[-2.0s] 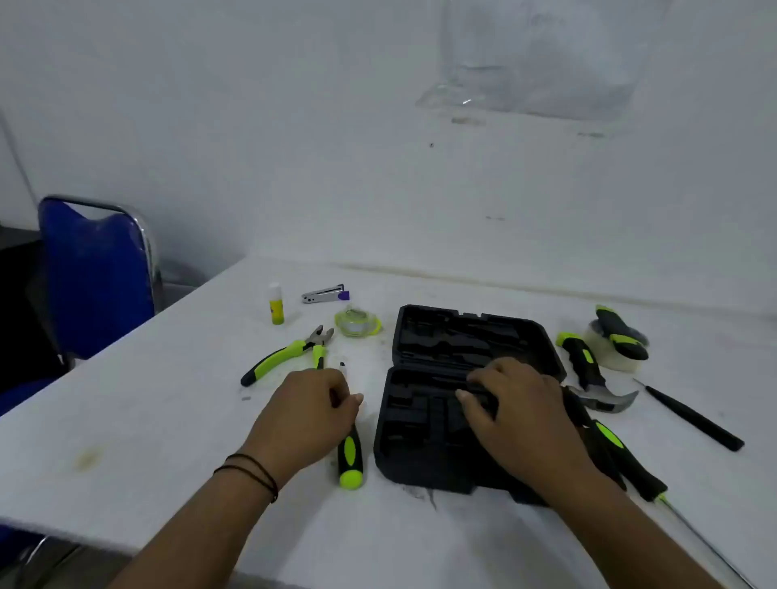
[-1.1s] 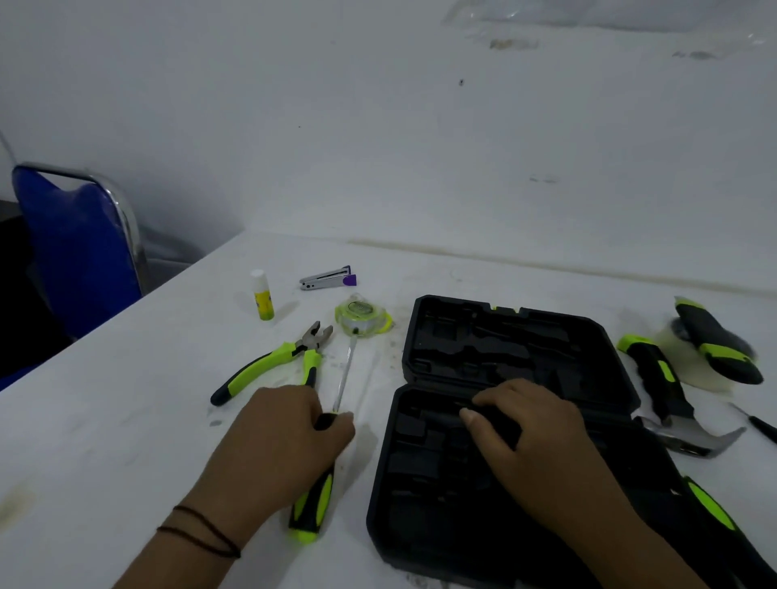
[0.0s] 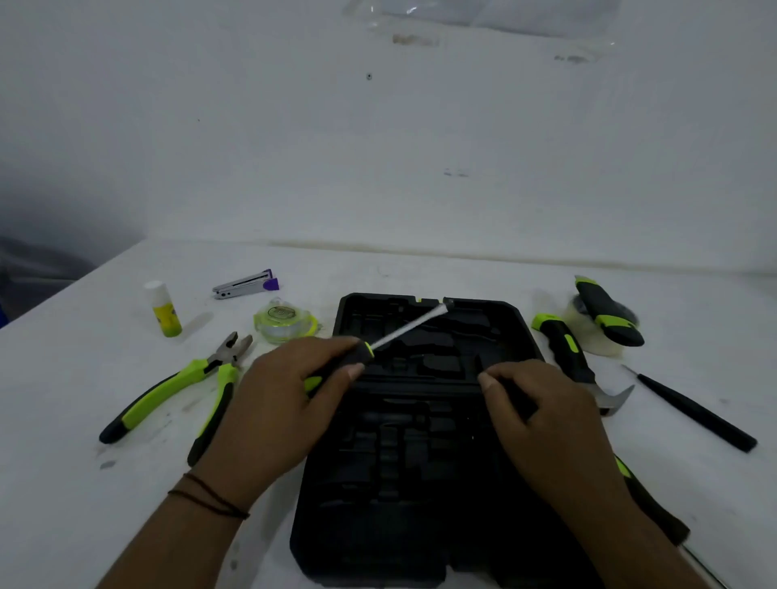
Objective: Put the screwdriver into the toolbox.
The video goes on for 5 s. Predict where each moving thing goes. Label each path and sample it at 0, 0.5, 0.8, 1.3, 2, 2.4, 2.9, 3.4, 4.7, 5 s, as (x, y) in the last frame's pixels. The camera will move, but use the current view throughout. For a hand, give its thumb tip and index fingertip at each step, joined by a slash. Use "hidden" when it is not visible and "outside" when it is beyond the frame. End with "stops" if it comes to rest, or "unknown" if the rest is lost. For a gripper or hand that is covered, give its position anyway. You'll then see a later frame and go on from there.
green and black flathead screwdriver: (359, 353) (409, 393) (419, 403) (435, 387) (416, 412) (416, 410) (417, 414) (418, 418) (421, 392) (435, 395)
black plastic toolbox: (435, 396) (435, 396) (435, 396) (435, 396) (435, 396) (435, 396) (437, 394) (436, 395) (433, 368) (437, 368)
left hand: (359, 365)/(365, 345) (408, 406)/(415, 382) (414, 412)/(422, 390) (340, 353)/(348, 358) (393, 420)/(393, 408) (390, 419)/(390, 409) (381, 461)/(389, 454) (397, 451)/(404, 438) (391, 407)/(395, 385) (419, 406)/(412, 384)
right hand: (487, 377)/(478, 381) (459, 398)/(452, 358) (450, 402)/(433, 391) (467, 395)/(457, 394) (452, 410)/(443, 406) (463, 420)/(455, 410) (464, 426)/(464, 437) (457, 435)/(458, 427) (441, 394)/(449, 408) (478, 408)/(477, 413)

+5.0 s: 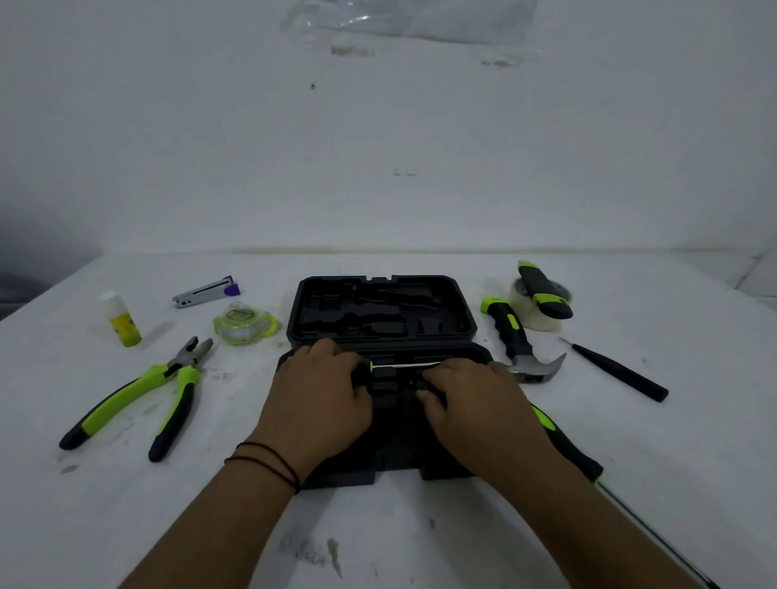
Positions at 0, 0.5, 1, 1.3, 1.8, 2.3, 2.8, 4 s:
green and black Phillips screwdriver: (589, 469) (545, 420) (553, 420) (587, 405) (496, 355) (431, 353) (414, 350) (418, 371)
left hand: (367, 384)/(364, 368) (437, 402)/(438, 400) (421, 387)/(427, 390) (408, 375)/(421, 379) (402, 367)/(415, 377) (366, 372)/(378, 378) (339, 353)/(352, 351) (357, 397)/(365, 391)
right hand: (420, 381)/(423, 388) (528, 408)/(524, 390) (534, 413)/(530, 398) (542, 344)/(545, 341) (499, 295)/(507, 279) (463, 322)/(483, 307) (439, 349)/(452, 325) (435, 379)/(427, 364)

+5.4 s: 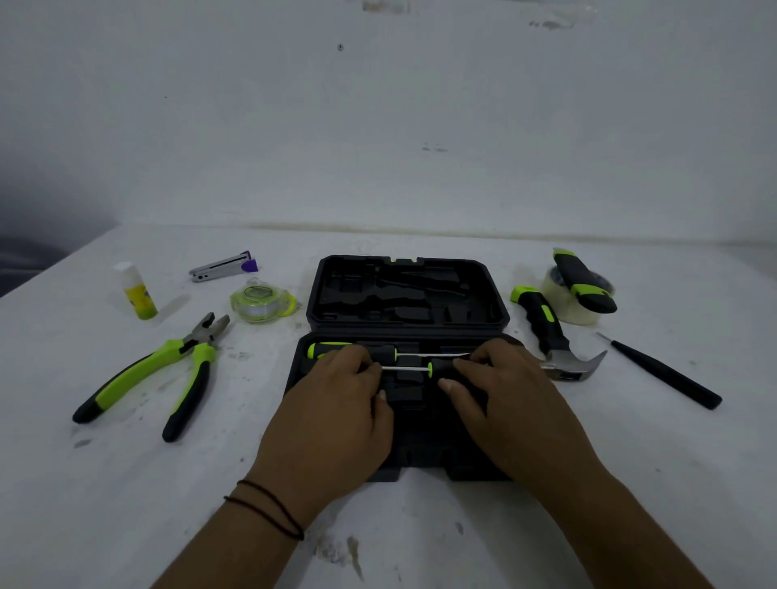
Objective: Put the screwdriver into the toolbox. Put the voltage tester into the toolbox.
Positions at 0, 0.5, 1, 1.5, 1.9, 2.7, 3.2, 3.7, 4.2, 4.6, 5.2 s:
green and black Phillips screwdriver: (441, 369) (440, 372) (442, 372) (446, 371) (474, 369) stops
black voltage tester pen: (664, 373) (664, 373) (664, 373) (664, 373) (674, 372) (662, 376) (675, 336) (482, 304) (358, 338) (331, 366) (342, 380)
left hand: (384, 390)/(381, 394) (387, 389)/(382, 395) (387, 389)/(390, 379) (431, 376)/(420, 368) (492, 385)/(480, 369) (495, 390)/(483, 366) (476, 376)/(480, 362) (332, 330)/(339, 317) (324, 337)/(330, 336) (320, 331)/(328, 339) (353, 351)/(374, 343)
right hand: (445, 380)/(455, 376) (435, 381)/(453, 382) (455, 372)/(463, 372) (484, 358)/(484, 359) (616, 361)/(615, 355) (675, 388)/(660, 384) (660, 330)/(662, 321) (469, 281)/(458, 276) (341, 342)/(341, 325) (330, 349)/(328, 337) (352, 332)/(353, 356)

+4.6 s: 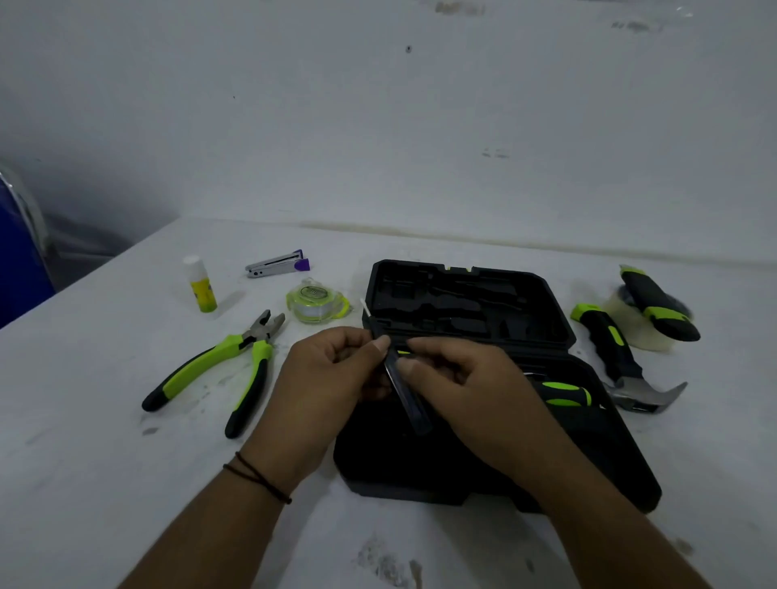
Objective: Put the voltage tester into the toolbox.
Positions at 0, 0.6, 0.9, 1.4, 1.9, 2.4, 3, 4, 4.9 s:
black voltage tester pen: (399, 379) (412, 395) (439, 363) (425, 354) (424, 373) (416, 388) (411, 392) (434, 401) (431, 399)
left hand: (385, 340)/(392, 349) (421, 365)/(444, 358) (389, 344)/(408, 356) (370, 355)/(381, 347) (365, 351)/(376, 335) (365, 374)/(371, 372) (367, 383)/(370, 376) (385, 378)/(383, 380) (365, 353)/(370, 363)
right hand: (399, 361)/(396, 347) (424, 345)/(422, 370) (473, 322)/(465, 340) (469, 343)/(465, 347) (435, 388)/(423, 364) (424, 393)/(411, 373) (408, 395)/(396, 374) (444, 394)/(431, 370) (444, 392)/(432, 390)

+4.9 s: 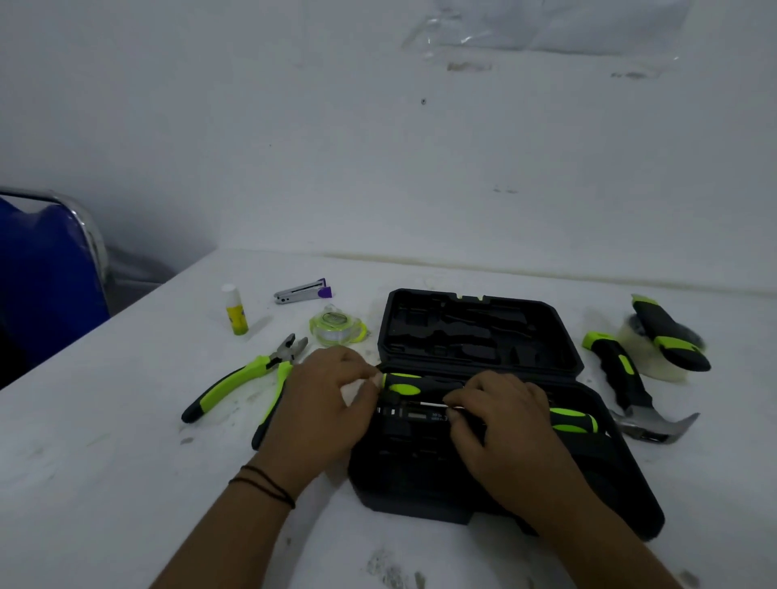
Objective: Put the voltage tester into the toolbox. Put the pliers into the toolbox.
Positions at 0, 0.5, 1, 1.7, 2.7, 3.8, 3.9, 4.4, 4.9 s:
green and black pliers: (265, 374) (271, 365) (262, 373) (394, 287) (472, 336) (472, 345) (480, 342) (485, 334) (445, 330)
left hand: (378, 373)/(382, 383) (275, 361)/(254, 357) (246, 371)/(244, 387) (382, 294)/(387, 287) (469, 364)/(476, 352) (461, 361)/(467, 349) (417, 332)/(427, 329) (384, 314)/(399, 311) (391, 320)/(410, 324)
right hand: (450, 412)/(440, 411) (443, 406)/(434, 407) (445, 406)/(433, 407) (472, 318)/(472, 290) (436, 407)/(507, 309) (452, 392)/(489, 320) (463, 390)/(494, 316) (490, 358)/(498, 299) (460, 351)/(447, 305)

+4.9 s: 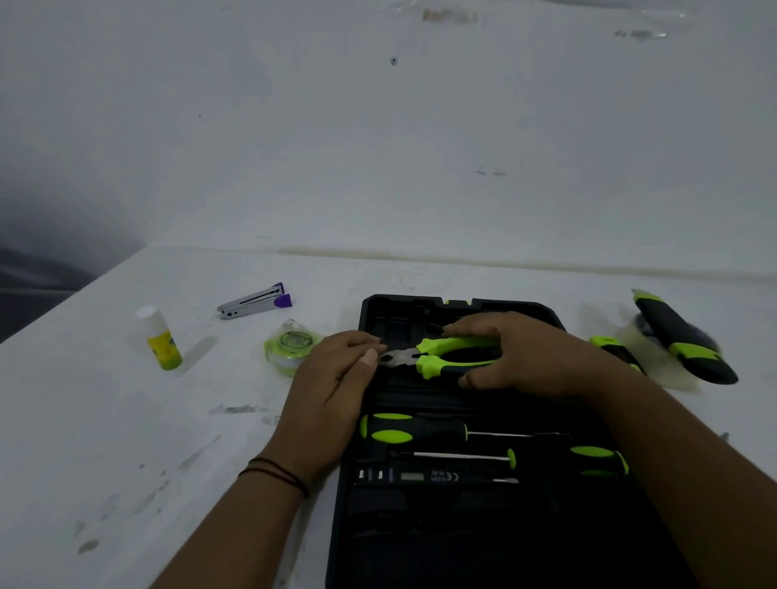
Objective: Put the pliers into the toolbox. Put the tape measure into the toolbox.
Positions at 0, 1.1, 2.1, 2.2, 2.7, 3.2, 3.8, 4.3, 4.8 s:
green and black pliers: (439, 357) (436, 365) (437, 367) (438, 367) (438, 368) (439, 367) (439, 373) stops
translucent green tape measure: (293, 349) (293, 349) (293, 349) (293, 349) (293, 349) (293, 349) (293, 349) (313, 353) (300, 347)
left hand: (370, 349)/(393, 348) (417, 372)/(406, 392) (432, 387)/(417, 390) (437, 390)/(422, 387) (447, 402)/(433, 375) (449, 397)/(435, 376) (461, 400)/(433, 393) (325, 367)/(332, 353) (334, 360)/(269, 309)
right hand: (456, 378)/(435, 318) (459, 374)/(459, 344) (448, 371)/(461, 356) (448, 369)/(463, 357) (467, 360)/(467, 352) (477, 362)/(476, 360) (509, 414)/(499, 366) (447, 405)/(444, 373) (414, 399)/(411, 382)

